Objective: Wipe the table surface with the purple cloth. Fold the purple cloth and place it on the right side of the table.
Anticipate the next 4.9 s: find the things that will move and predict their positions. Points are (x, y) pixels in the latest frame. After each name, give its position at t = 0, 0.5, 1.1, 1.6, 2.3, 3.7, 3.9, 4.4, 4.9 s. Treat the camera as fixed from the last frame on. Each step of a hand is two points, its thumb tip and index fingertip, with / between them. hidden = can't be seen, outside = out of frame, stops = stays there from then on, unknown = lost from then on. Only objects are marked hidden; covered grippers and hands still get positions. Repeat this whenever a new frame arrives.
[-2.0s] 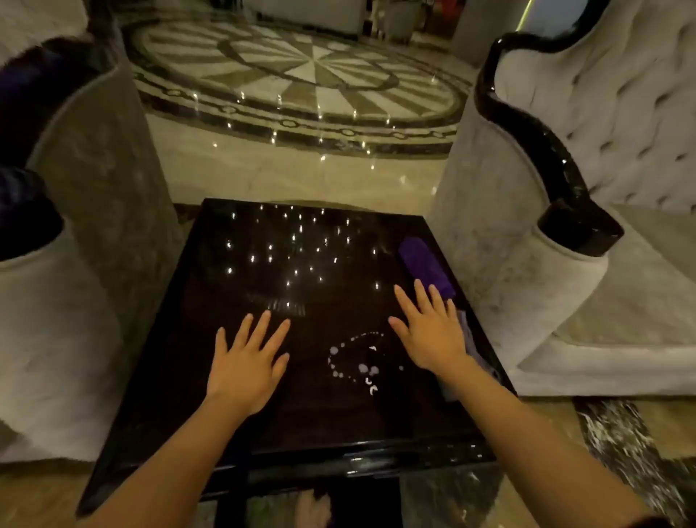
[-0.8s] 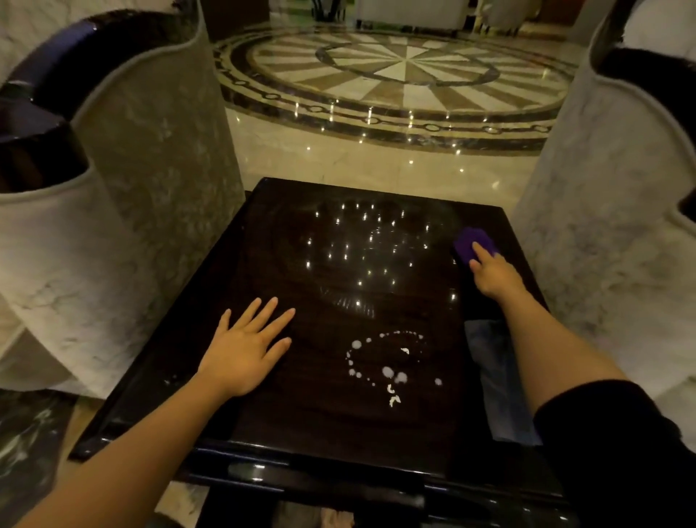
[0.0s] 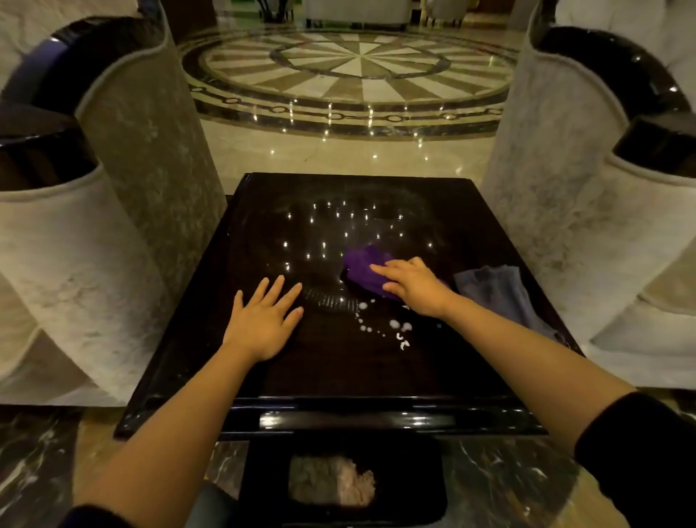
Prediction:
purple cloth: (372, 271) (339, 347) (305, 414) (425, 285) (343, 373) (352, 439) (354, 427) (350, 451) (348, 453)
left hand: (299, 306)/(297, 279) (300, 305)/(296, 279) (301, 305)/(297, 277) (300, 303)/(296, 277) (299, 305)/(296, 279) (327, 373)/(333, 371) (313, 363)/(321, 360) (313, 402)/(315, 387) (315, 399)/(319, 383)
right hand: (382, 280)/(370, 263) (358, 359)/(337, 333) (347, 410)/(322, 378) (430, 271)/(431, 257) (361, 377)/(348, 350) (387, 390)/(367, 362) (395, 352)/(383, 341) (382, 385)/(377, 366) (386, 385)/(384, 365)

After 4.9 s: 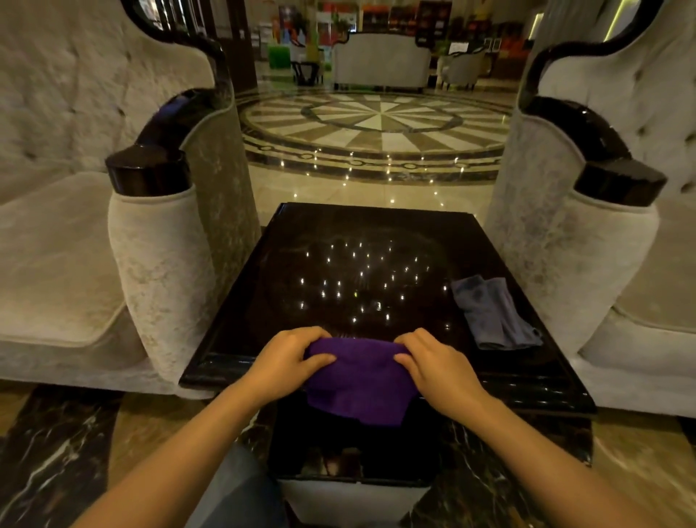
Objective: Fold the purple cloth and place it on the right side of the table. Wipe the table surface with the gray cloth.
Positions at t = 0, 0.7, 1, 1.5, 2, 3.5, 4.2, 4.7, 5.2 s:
purple cloth: (360, 379) (380, 258) (385, 332) (379, 325) (372, 318) (472, 252) stops
gray cloth: (494, 312) (494, 312) (494, 312) (494, 312) (494, 312) (494, 312) (483, 308) (419, 316) (338, 348)
left hand: (336, 356)/(339, 346) (345, 248)/(353, 227) (355, 333)/(359, 312) (352, 307)/(346, 297) (347, 290)/(347, 272) (338, 289)/(335, 272) (310, 315)/(308, 295) stops
right hand: (390, 349)/(389, 338) (418, 241)/(414, 224) (414, 322)/(410, 313) (402, 309)/(386, 297) (388, 328)/(369, 302) (473, 275)/(484, 254) (462, 305)/(475, 283) (394, 326)/(392, 298) (327, 366)/(301, 348)

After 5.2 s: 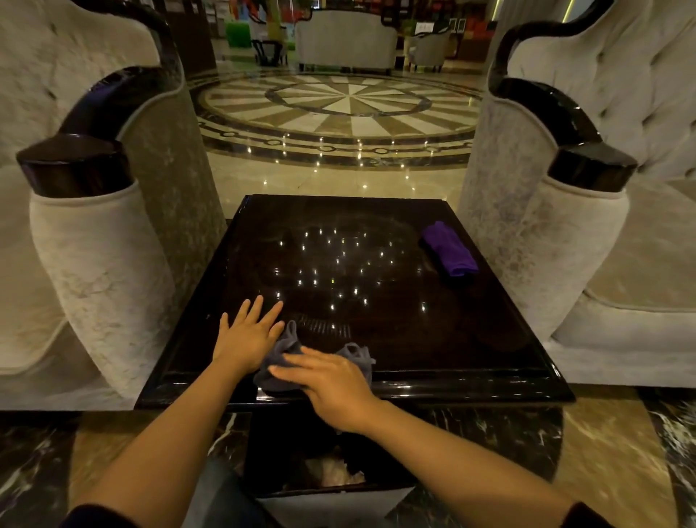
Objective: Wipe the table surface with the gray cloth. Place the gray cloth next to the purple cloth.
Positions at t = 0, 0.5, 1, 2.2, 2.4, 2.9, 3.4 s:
gray cloth: (310, 364) (415, 266) (393, 268) (330, 365) (386, 312) (477, 310) (477, 310)
right hand: (301, 376)/(272, 358) (407, 256)/(406, 235) (368, 272)/(379, 250) (340, 359)/(315, 346) (395, 305)/(377, 276) (465, 292)/(468, 271) (461, 297)/(465, 277)

